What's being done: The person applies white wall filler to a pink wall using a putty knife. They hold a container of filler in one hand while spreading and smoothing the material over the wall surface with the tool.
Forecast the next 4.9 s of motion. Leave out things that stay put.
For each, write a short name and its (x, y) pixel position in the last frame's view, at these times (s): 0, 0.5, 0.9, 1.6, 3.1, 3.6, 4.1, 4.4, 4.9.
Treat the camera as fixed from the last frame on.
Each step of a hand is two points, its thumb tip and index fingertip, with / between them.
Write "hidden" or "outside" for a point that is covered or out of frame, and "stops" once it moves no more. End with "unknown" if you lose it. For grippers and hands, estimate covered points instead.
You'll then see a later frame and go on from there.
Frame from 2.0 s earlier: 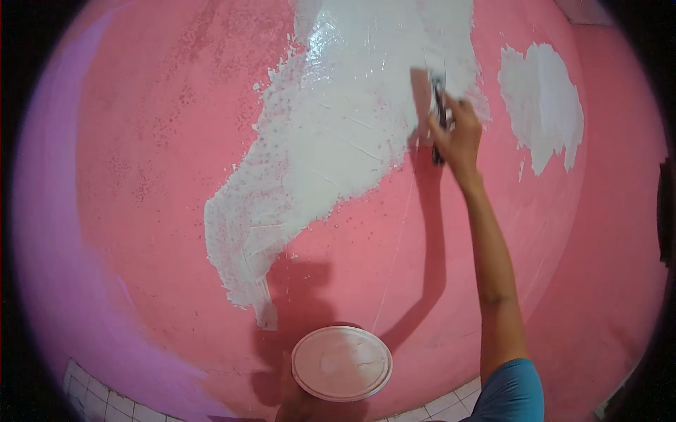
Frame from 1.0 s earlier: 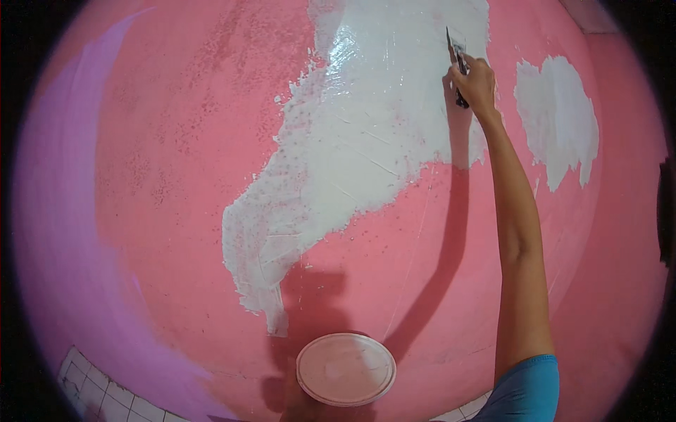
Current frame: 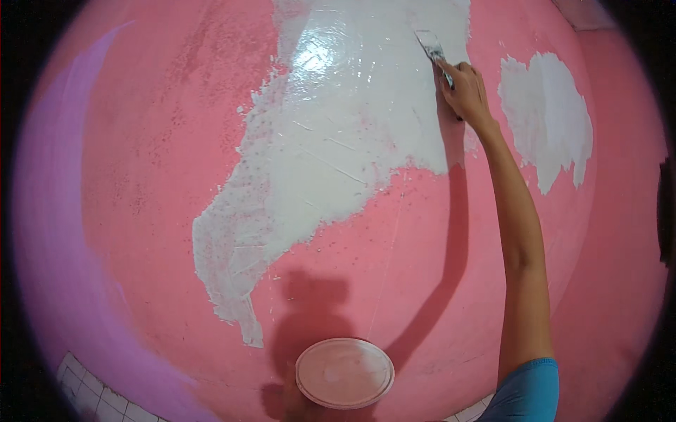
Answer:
round tub of white wall filler: (344, 373) (386, 411) outside outside outside outside outside outside outside
putty knife with black handle: (443, 70) (451, 382) outside outside outside outside outside outside outside
left hand: (296, 362)/(330, 354) (337, 408)/(363, 398) outside outside outside outside outside unknown
right hand: (447, 78)/(440, 60) (463, 382)/(452, 369) outside outside/(385, 411) outside outside/(431, 421) outside outside outside

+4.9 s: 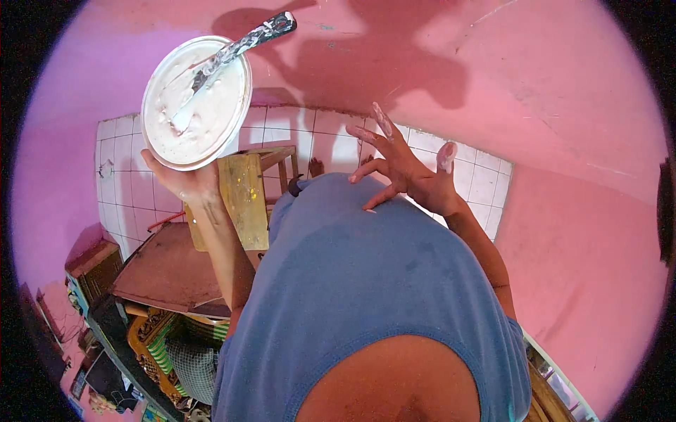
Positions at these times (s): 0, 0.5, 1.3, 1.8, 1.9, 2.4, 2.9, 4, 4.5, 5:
round tub of white wall filler: (212, 105) (220, 108) (248, 100) (249, 109) (248, 111) (249, 111) (248, 109) (233, 114) (227, 113) (223, 115)
putty knife with black handle: (244, 64) (253, 68) (283, 58) (281, 66) (280, 66) (280, 65) (278, 64) (255, 68) (249, 66) (245, 69)
right hand: (443, 131)/(365, 106) (498, 109)/(403, 70) (360, 198)/(356, 115) (388, 225)/(373, 188) (391, 232)/(374, 186) (531, 147)/(438, 99) (446, 150)/(366, 165) (392, 131)/(391, 89) (375, 163)/(371, 129) (382, 117)/(382, 94)

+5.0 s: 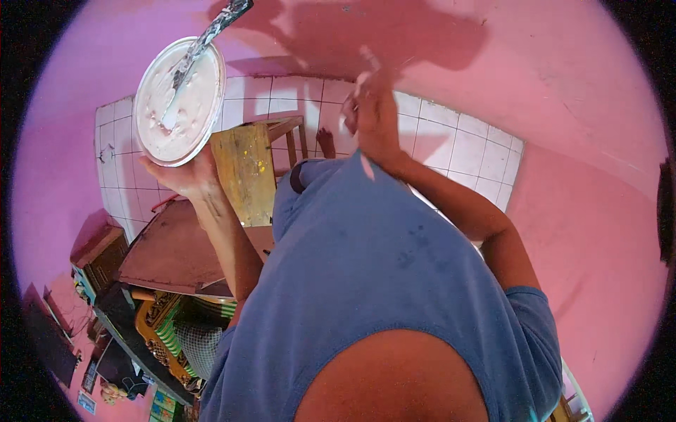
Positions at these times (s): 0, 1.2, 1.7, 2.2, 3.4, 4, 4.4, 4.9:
round tub of white wall filler: (180, 101) (284, 76) (286, 54) (282, 63) hidden hidden hidden hidden
putty knife with black handle: (199, 49) (338, 69) (345, 58) (366, 51) hidden hidden hidden hidden
left hand: (141, 161)/(150, 117) (203, 91)/(242, 57) (201, 68)/(250, 36) (196, 73)/(249, 35) unknown
right hand: (356, 84)/(359, 56) (365, 98)/(377, 46) (389, 94)/(400, 70) (413, 88)/(422, 62) unknown

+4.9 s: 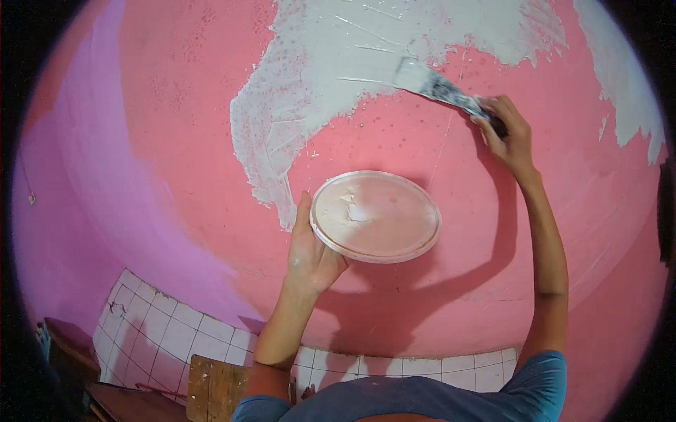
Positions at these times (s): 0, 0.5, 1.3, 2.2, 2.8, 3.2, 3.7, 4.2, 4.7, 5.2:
round tub of white wall filler: (375, 216) (363, 227) hidden (352, 236) (353, 239) (350, 243) (350, 246) (354, 248) (350, 247) (357, 251)
putty knife with black handle: (451, 95) (458, 103) (436, 67) (383, 79) (367, 32) (500, 91) (394, 22) outside (529, 76) (524, 72)
left hand: (303, 194)/(350, 185) (290, 207)/(336, 194) unknown
right hand: (475, 116)/(478, 101) (484, 123)/(484, 107) (478, 98)/(476, 77) (428, 95)/(415, 73) (411, 56)/(394, 30) (520, 119)/(515, 93) (437, 49)/(424, 23) (457, 31)/(439, 2) (550, 113)/(547, 87) (536, 104)/(538, 82)

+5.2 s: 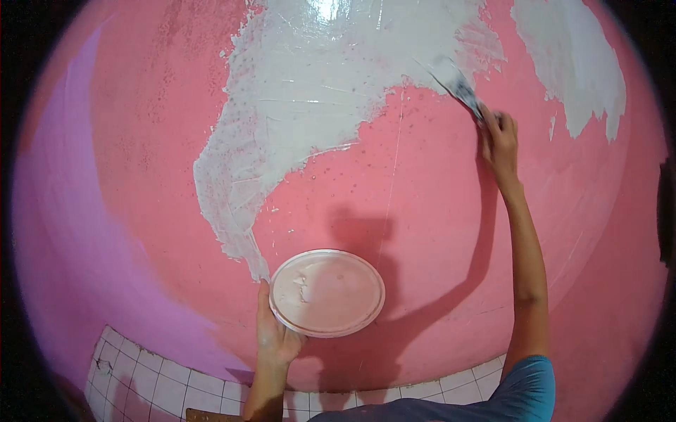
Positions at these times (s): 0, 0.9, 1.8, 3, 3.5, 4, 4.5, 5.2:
round tub of white wall filler: (327, 293) hidden (321, 292) (303, 298) (306, 300) (295, 307) (283, 310) (263, 316)
putty knife with black handle: (467, 96) (432, 131) (389, 51) (415, 170) (374, 108) (325, 105) (395, 180) (376, 210)
right hand: (482, 124)/(480, 102) (449, 163)/(446, 141) (417, 95)/(406, 67) (434, 201)/(421, 179) (401, 147)/(388, 123) (366, 147)/(343, 122) (409, 215)/(398, 193) (387, 238)/(374, 219)

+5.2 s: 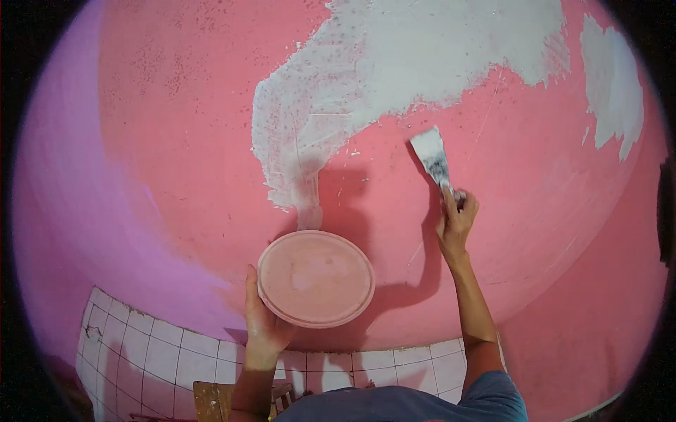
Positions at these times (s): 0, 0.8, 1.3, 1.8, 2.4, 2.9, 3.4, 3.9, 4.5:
round tub of white wall filler: (316, 279) (301, 287) (316, 288) (307, 319) (304, 335) (302, 335) (242, 383) outside outside
putty knife with black handle: (438, 171) (407, 130) (429, 194) (369, 310) (375, 322) (352, 337) (261, 380) (244, 419) (248, 416)
left hand: (247, 267)/(289, 254) (231, 281)/(270, 265) (250, 282)/(288, 267) (257, 314)/(285, 304) (256, 315)/(286, 316) (255, 322)/(280, 317) (208, 400)/(220, 383) outside outside
right hand: (443, 200)/(439, 179) (422, 174)/(418, 151) (441, 227)/(439, 209) (400, 322)/(395, 307) (401, 313)/(385, 306) (374, 333)/(364, 328) (279, 374)/(262, 363) (229, 389)/(228, 392) (255, 385)/(252, 380)

